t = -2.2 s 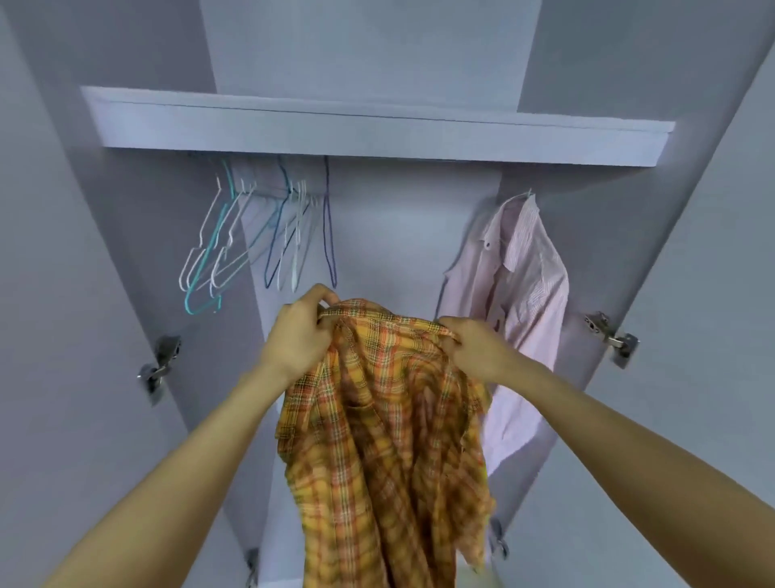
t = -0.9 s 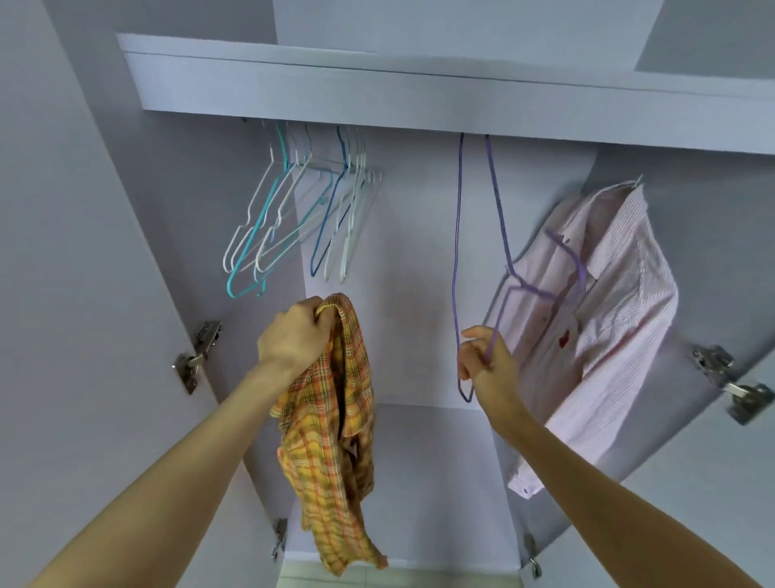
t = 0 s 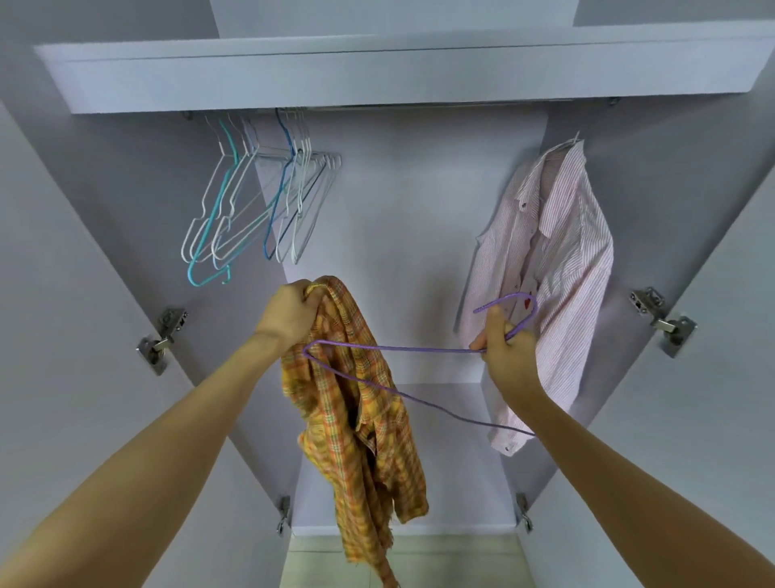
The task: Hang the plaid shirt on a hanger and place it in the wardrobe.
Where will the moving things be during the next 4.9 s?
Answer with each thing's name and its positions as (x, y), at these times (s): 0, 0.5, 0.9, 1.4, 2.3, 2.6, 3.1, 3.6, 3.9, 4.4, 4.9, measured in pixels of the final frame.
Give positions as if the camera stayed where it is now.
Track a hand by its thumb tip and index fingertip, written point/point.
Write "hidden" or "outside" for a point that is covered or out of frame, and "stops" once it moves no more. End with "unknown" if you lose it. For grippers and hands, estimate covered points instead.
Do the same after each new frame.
yellow plaid shirt: (355, 418) (325, 426) (311, 431) (314, 405) (347, 372) (355, 368) (354, 375) (359, 369) (358, 368) (368, 374) (394, 388)
purple hanger: (442, 370) (410, 356) (386, 343) (378, 241) (370, 279) (375, 246) (371, 253) (367, 231) (371, 216) (378, 245) (380, 251)
left hand: (316, 286)/(316, 308) (333, 286)/(335, 288) (327, 322)/(333, 302) (300, 255)/(296, 243) (290, 268)/(288, 257) (274, 250)/(286, 229) (276, 251)/(289, 230) (277, 240)/(289, 220) (289, 251)/(297, 220) (326, 260)/(333, 253) (364, 282)/(351, 228)
right hand: (491, 310)/(474, 348) (414, 293)/(399, 334) (395, 289)/(392, 315) (340, 359)/(362, 325) (467, 259)/(452, 247) (478, 269)/(468, 254) (484, 258)/(473, 236) (476, 244)/(468, 223) (421, 288)/(449, 306) (389, 222)/(392, 243) (385, 242)/(391, 257)

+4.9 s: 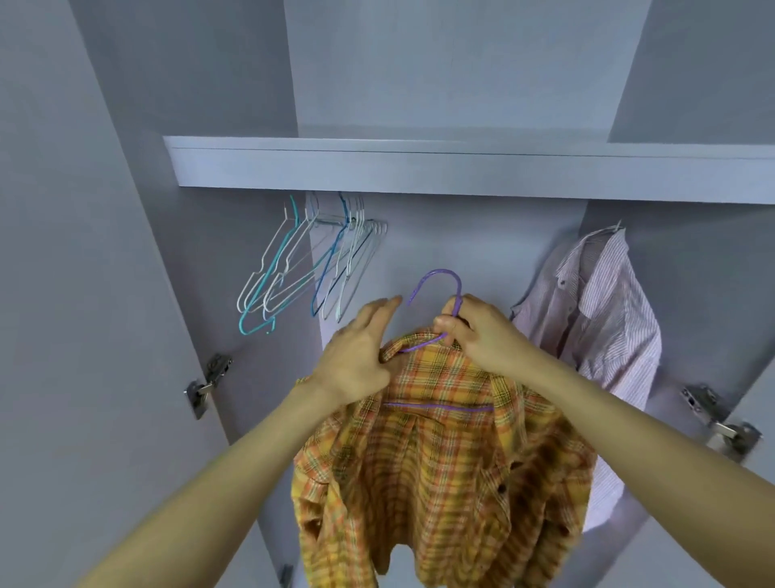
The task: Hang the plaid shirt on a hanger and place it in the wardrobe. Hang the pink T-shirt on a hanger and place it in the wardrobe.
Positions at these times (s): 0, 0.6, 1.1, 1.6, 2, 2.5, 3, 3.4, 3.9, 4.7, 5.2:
yellow plaid shirt: (430, 467) (414, 467) (408, 452) (412, 460) (422, 460) (418, 445) (453, 472) (523, 432) (550, 357) (552, 399) (552, 399)
purple hanger: (443, 342) (435, 336) (424, 327) (424, 312) (438, 298) (423, 289) (484, 307) (546, 252) (597, 211) (591, 218) hidden
left hand: (408, 352)/(400, 299) (374, 343)/(396, 301) (370, 341)/(393, 306) (373, 334)/(386, 313) (390, 320)/(404, 307) (388, 305)/(393, 294) (422, 321)/(408, 285) (462, 257)/(477, 216) (515, 227)/(536, 173) (529, 305)/(552, 258) outside
right hand: (432, 316)/(438, 333) (500, 348)/(486, 320) (507, 338)/(496, 318) (465, 351)/(466, 355) (457, 345)/(449, 336) (504, 345)/(508, 350) (555, 379)/(548, 386) (607, 338)/(597, 354) (618, 282)/(606, 289) (637, 362)/(634, 345) outside

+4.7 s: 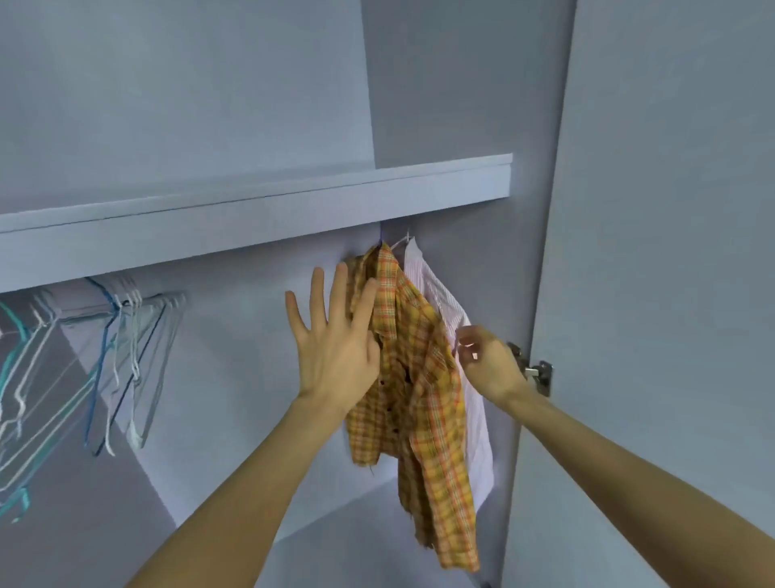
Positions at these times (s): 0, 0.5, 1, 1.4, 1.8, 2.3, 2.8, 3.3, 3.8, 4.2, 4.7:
left hand: (361, 334)/(364, 282) outside unknown
right hand: (462, 347)/(455, 333) outside unknown

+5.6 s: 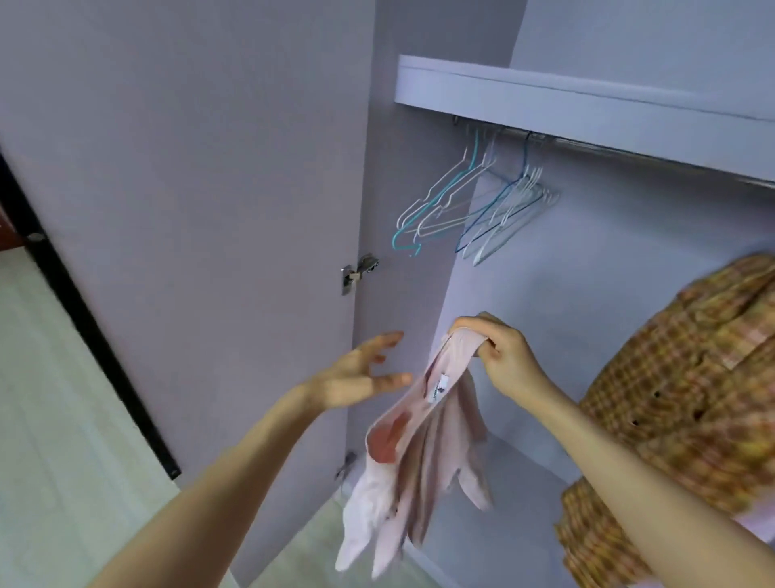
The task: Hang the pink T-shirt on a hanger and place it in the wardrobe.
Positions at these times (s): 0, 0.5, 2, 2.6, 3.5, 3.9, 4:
pink T-shirt: (418, 449) (456, 370) (410, 377) (358, 454) (328, 453) (323, 415) (319, 414)
white wire hanger: (511, 222) (511, 222) (534, 254) (493, 389) (466, 250) (393, 291) (386, 296)
left hand: (409, 379)/(403, 334) (450, 296)/(441, 304) (409, 294)/(412, 295) (387, 346)/(377, 355) (354, 351)/(352, 357) (343, 286)/(345, 292) (335, 270)/(322, 283)
right hand: (486, 351)/(448, 333) (512, 265)/(501, 263) (501, 335)/(499, 333) (498, 400)/(497, 393) (479, 286)/(489, 293) (421, 298)/(431, 301) (419, 314)/(427, 316)

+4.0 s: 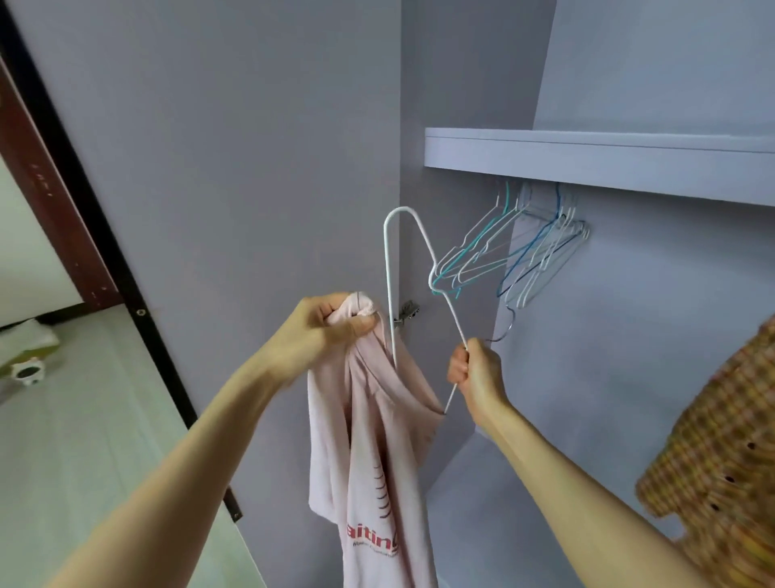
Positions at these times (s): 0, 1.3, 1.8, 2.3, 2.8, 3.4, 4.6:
pink T-shirt: (373, 455) (367, 463) (374, 489) (370, 474) (371, 446) (410, 463) (421, 494)
white wire hanger: (430, 339) (416, 334) (432, 364) (409, 348) (421, 345) (424, 350) (482, 363)
left hand: (382, 322)/(372, 334) (321, 324)/(323, 324) (304, 358)/(304, 355) (341, 324)/(357, 324) (263, 309)/(279, 303) (317, 358)/(325, 354) (357, 377)/(358, 376)
right hand: (463, 355)/(471, 358) (466, 327)/(457, 320) (480, 359)/(472, 353) (436, 366)/(444, 373) (461, 334)/(457, 325) (434, 320)/(426, 319) (501, 340)/(489, 341)

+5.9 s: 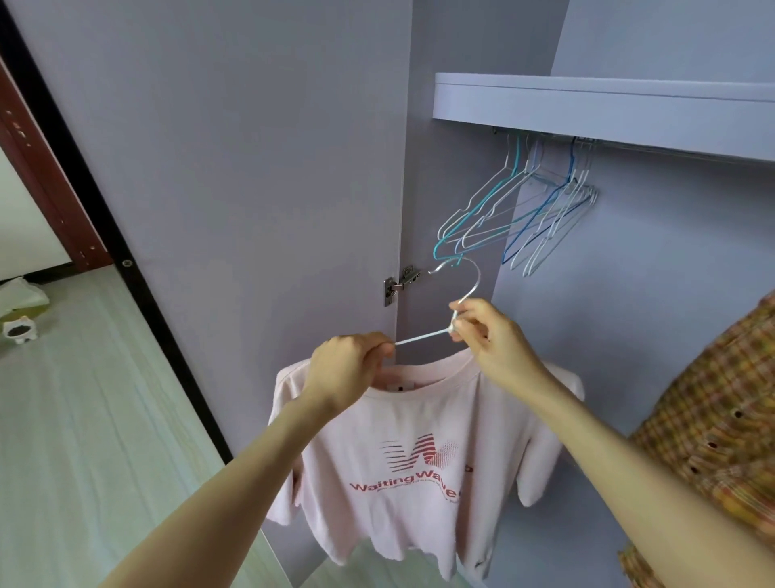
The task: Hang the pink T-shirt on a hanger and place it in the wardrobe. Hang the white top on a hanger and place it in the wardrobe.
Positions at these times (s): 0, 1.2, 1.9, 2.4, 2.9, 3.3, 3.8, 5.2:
pink T-shirt: (412, 461) (406, 447) (530, 449) (708, 474) (755, 382) (751, 400) (751, 420) hidden
white wire hanger: (446, 333) (398, 317) (586, 310) outside outside outside outside hidden
left hand: (382, 340)/(387, 351) (385, 310)/(385, 315) (562, 299)/(562, 310) (714, 258)/(762, 204) outside (765, 231)/outside (496, 386)/(501, 352) unknown
right hand: (457, 322)/(448, 312) (573, 402)/(562, 402) (656, 406)/(679, 431) outside outside outside (566, 432)/(550, 414) unknown

